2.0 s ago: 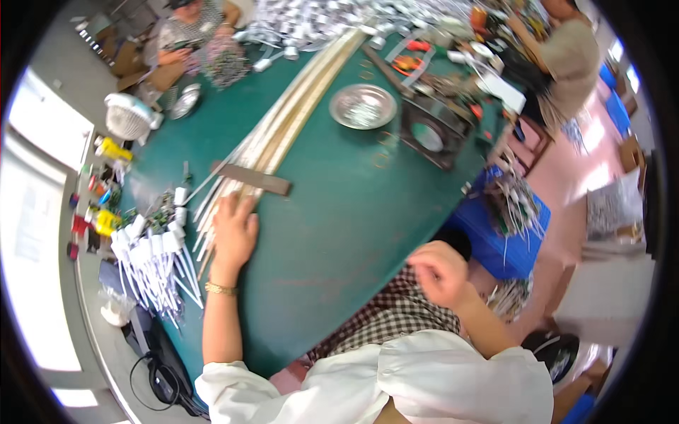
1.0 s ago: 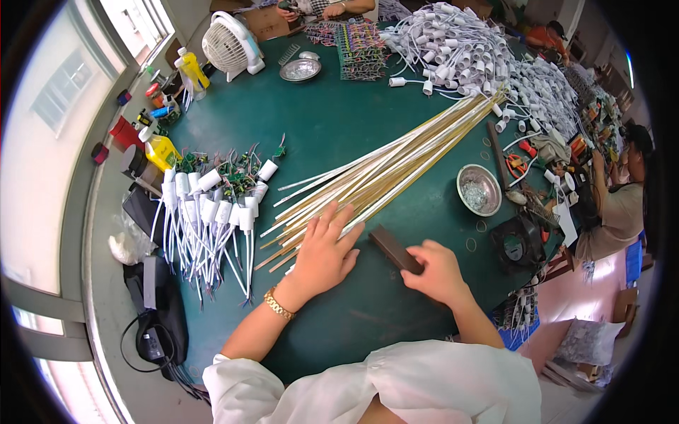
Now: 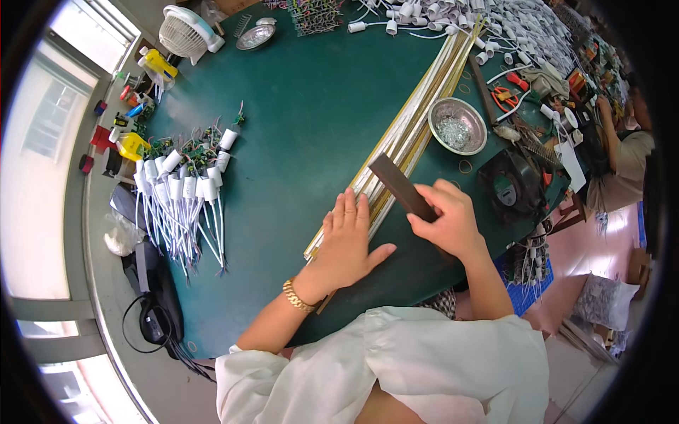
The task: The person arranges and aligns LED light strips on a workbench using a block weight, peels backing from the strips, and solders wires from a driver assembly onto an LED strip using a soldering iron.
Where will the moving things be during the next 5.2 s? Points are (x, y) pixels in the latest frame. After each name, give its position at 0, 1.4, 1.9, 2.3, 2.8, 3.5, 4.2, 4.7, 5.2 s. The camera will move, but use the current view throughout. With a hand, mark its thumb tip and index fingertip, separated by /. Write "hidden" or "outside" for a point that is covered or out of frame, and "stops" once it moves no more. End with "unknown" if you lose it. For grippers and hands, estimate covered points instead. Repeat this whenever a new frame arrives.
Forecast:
dark brown rectangular bar weight: (405, 191) (388, 175) (390, 165) (396, 159) (389, 170) (396, 162) (395, 166) (393, 167) (392, 159)
bundle of white and gold LED strips: (401, 151) (399, 145) (398, 144) (399, 148) (399, 150) (391, 161) (387, 160) (384, 160) (380, 162)
left hand: (386, 246)/(356, 194) (311, 229)/(297, 210) (261, 276)/(250, 251) (303, 268)/(281, 231) (342, 280)/(325, 235) (344, 251)/(340, 200) (329, 246)/(309, 193) (346, 302)/(348, 251) (292, 299)/(278, 253)
right hand: (414, 217)/(416, 186) (398, 193)/(395, 167) (398, 180)/(397, 156) (405, 179)/(404, 150) (399, 187)/(395, 159) (400, 179)/(401, 154) (399, 181)/(399, 154) (398, 182)/(397, 160) (396, 175)/(396, 151)

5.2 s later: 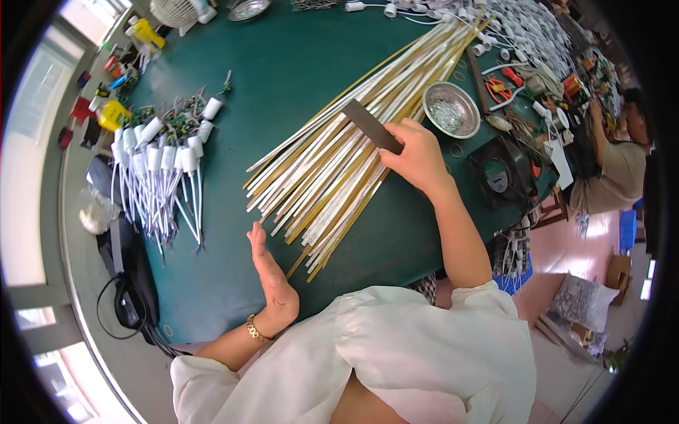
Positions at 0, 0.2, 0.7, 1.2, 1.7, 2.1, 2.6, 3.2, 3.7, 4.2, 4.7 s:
dark brown rectangular bar weight: (381, 136) (377, 141) (374, 144) (324, 155) (296, 172) stops
left hand: (271, 279)/(257, 229) (291, 258)/(270, 211) (328, 252)/(331, 237) (354, 271)/(317, 211) (350, 266)/(316, 209) (326, 278)/(320, 248) (318, 284)/(315, 268) (360, 321)/(351, 267) (371, 313)/(362, 263) (369, 306)/(362, 263) (367, 313)/(364, 281)
right hand: (384, 152)/(386, 128) (383, 158)/(381, 135) (382, 161)/(378, 140) (334, 165)/(326, 146) (318, 198)/(313, 179) (358, 229)/(348, 225) (365, 232)/(360, 232) (341, 222)/(339, 222) (347, 230)/(339, 228) (351, 231)/(342, 230) (346, 234)/(339, 230)

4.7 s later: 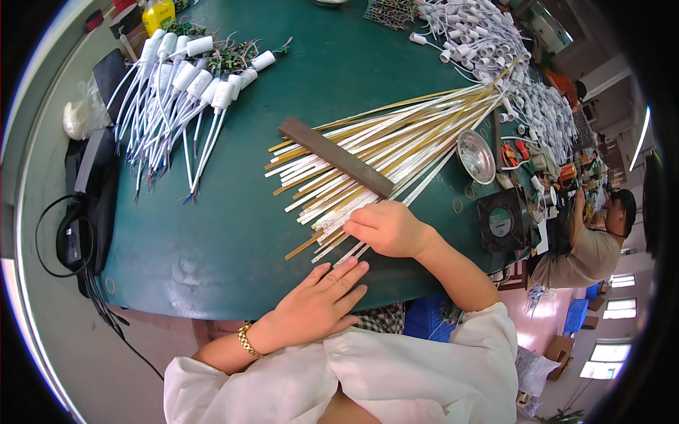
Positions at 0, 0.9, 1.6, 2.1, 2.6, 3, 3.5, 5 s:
left hand: (355, 322)/(362, 289) (347, 300)/(349, 264) (347, 299)/(350, 263) (346, 301)/(355, 264) (344, 304)/(354, 269) (342, 299)/(356, 267) (331, 285)/(327, 238) (347, 301)/(349, 258)
right hand: (359, 235)/(354, 228) (377, 267)/(365, 253) (438, 162)/(435, 154) (442, 170)/(439, 168) (417, 189)/(421, 181) (434, 188)/(430, 187) (459, 176)/(457, 170) (388, 244)/(391, 193)

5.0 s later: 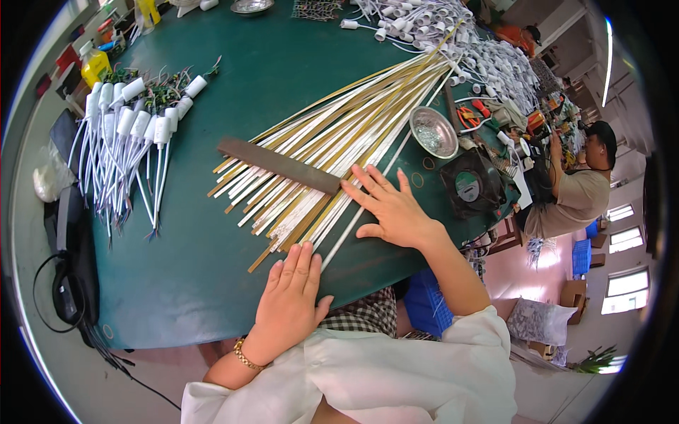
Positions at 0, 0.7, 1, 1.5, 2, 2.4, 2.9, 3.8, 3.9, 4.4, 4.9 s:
left hand: (325, 301)/(315, 258) (328, 303)/(322, 262) (329, 308)/(328, 269) (330, 308)/(323, 261) (334, 310)/(323, 260) (342, 323)/(322, 259) (337, 317)/(322, 257) (336, 316)/(319, 256) (335, 315)/(320, 257) (333, 317)/(319, 260) (333, 315)/(328, 269)
right hand: (354, 235)/(345, 184) (331, 217)/(322, 211) (340, 221)/(337, 218) (332, 217)/(325, 214) (321, 224)/(322, 217) (313, 227)/(312, 222) (321, 236)/(317, 226) (309, 218)/(306, 215) (311, 221)/(310, 218) (312, 243)/(303, 236) (354, 186)/(348, 180)

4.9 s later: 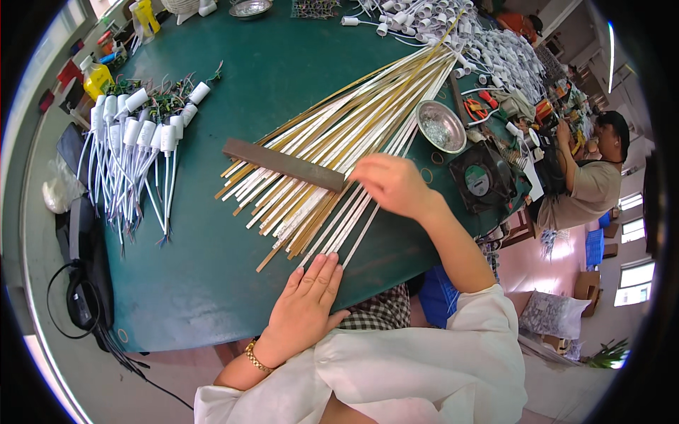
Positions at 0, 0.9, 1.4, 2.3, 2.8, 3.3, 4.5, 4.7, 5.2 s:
dark brown rectangular bar weight: (284, 164) (284, 164) (284, 164) (284, 164) (284, 164) (273, 156) (273, 136) stops
left hand: (344, 314)/(337, 269) (344, 315)/(341, 269) (355, 308)/(339, 254) (367, 302)/(357, 244) (368, 304)/(359, 245) (368, 305)/(358, 245) (366, 310)/(357, 251) (362, 310)/(352, 249) (364, 300)/(353, 249)
right hand: (361, 184)/(354, 179) (378, 174)/(380, 170) (372, 169)/(361, 153) (339, 162)/(328, 156) (348, 162)/(328, 160) (309, 174)/(315, 160) (341, 163)/(333, 162) (348, 154)/(320, 155) (360, 194)/(344, 186)

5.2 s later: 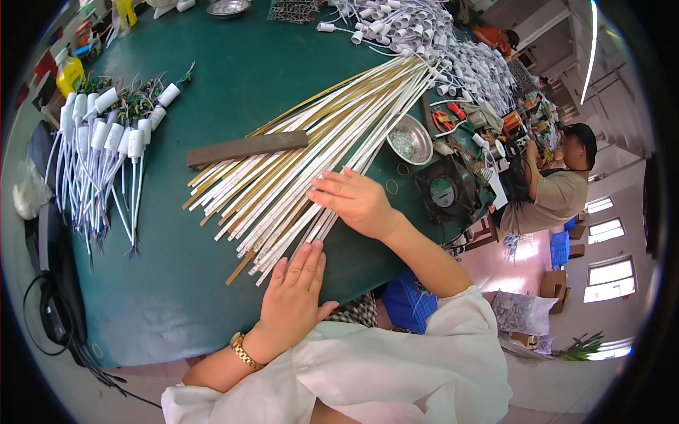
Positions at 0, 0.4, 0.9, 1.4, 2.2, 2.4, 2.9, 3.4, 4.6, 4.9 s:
bundle of white and gold LED strips: (316, 148) (314, 151) (310, 155) (310, 155) (298, 139) (295, 128) (292, 133) stops
left hand: (333, 306)/(322, 257) (338, 313)/(346, 286) (324, 310)/(318, 259) stops
right hand: (329, 203)/(313, 195) (340, 230)/(311, 211) (336, 249)/(316, 208) (295, 228)/(286, 222) (264, 191)/(260, 194) (250, 174)/(246, 177) (331, 158)/(322, 155) (329, 154)/(324, 152) (306, 170)/(304, 162) (307, 166)/(308, 165)

